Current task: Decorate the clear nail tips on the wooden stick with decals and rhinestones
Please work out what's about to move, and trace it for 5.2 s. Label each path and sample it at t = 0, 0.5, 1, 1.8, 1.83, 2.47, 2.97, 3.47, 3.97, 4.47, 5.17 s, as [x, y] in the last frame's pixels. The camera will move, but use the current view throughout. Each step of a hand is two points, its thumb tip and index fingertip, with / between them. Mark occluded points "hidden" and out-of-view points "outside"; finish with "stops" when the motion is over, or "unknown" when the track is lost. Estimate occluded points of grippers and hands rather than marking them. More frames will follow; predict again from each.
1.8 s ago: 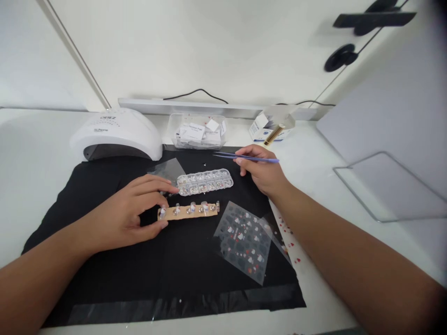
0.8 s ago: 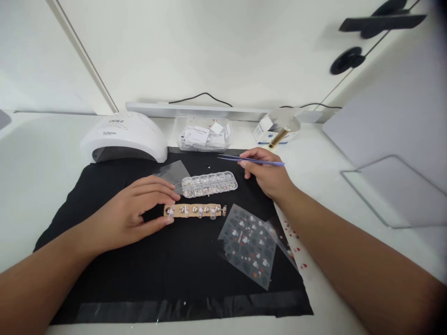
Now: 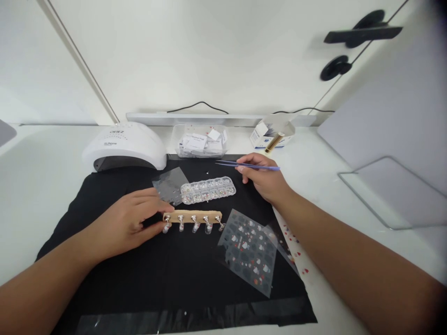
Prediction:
wooden stick with nail tips: [193, 217] [188, 209] [160, 183] [99, 196] [100, 196] stops
left hand: [165, 219]/[174, 214] [161, 212]/[166, 208] [133, 189]/[135, 182] [72, 205]/[75, 202] [72, 204]/[75, 202] [79, 201]/[82, 204] [32, 196]/[58, 186] unknown

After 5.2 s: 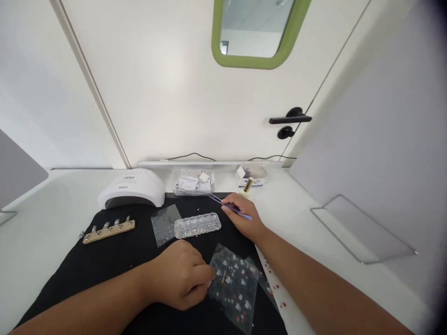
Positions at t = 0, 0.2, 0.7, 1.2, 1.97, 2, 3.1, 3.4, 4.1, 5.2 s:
clear rhinestone case: [198, 225] [198, 225] [198, 225] [198, 225] [198, 225] [198, 225] [211, 235] [212, 234] [212, 232] [211, 229]
left hand: [208, 279]/[211, 283] [210, 279]/[211, 282] [210, 261]/[212, 260] [210, 274]/[212, 275] [182, 236]/[189, 215] [182, 238]/[189, 217] [192, 240]/[194, 235] [193, 241]/[195, 234] [195, 239]/[195, 234] [199, 240]/[200, 232]

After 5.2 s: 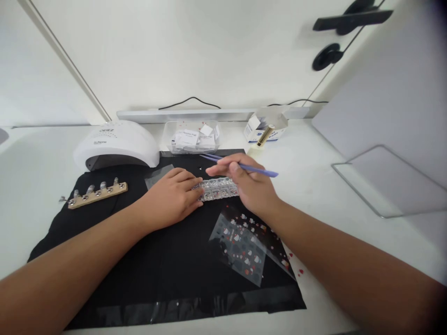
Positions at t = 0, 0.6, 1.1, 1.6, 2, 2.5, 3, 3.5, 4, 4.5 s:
purple tweezers: [239, 165] [223, 172] [226, 172] [234, 164] [245, 166] [235, 176] [229, 179] stops
left hand: [203, 201]/[203, 192] [203, 198]/[203, 191] [200, 189]/[202, 191] [198, 187]/[202, 186] [196, 187]/[201, 187] [196, 190]/[203, 187] stops
right hand: [231, 161]/[221, 163] [215, 169]/[204, 175] [221, 170]/[207, 170] [240, 154]/[220, 159] [256, 143]/[246, 164] [234, 164]/[229, 178] [225, 170]/[222, 180] [222, 173]/[219, 182] stops

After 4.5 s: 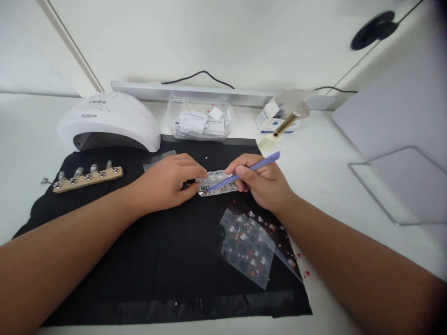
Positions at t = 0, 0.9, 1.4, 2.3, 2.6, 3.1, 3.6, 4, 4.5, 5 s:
right hand: [235, 166]/[227, 173] [237, 164]/[230, 172] [237, 167]/[231, 179] [235, 170]/[226, 178] [234, 169]/[225, 178] [235, 170]/[226, 179] [236, 172]/[229, 182] [237, 174]/[226, 184] [234, 176]/[226, 185] [238, 176]/[230, 184]

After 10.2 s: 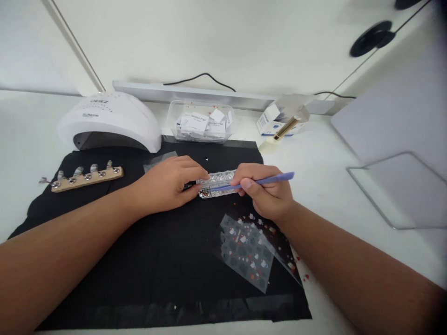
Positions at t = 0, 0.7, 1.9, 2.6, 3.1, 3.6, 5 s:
purple tweezers: [249, 183] [248, 184] [248, 184] [252, 191] [253, 176] [253, 169] [253, 169]
left hand: [202, 184]/[209, 181] [201, 184]/[210, 182] [202, 184]/[209, 180] [202, 184]/[209, 180] [198, 194]/[217, 180] [205, 191]/[204, 190] [203, 185]/[205, 185]
right hand: [240, 179]/[232, 190] [237, 180]/[232, 191] [239, 180]/[230, 190] [239, 188]/[228, 192] [248, 168]/[237, 174] [254, 155]/[245, 165] [259, 153]/[248, 164]

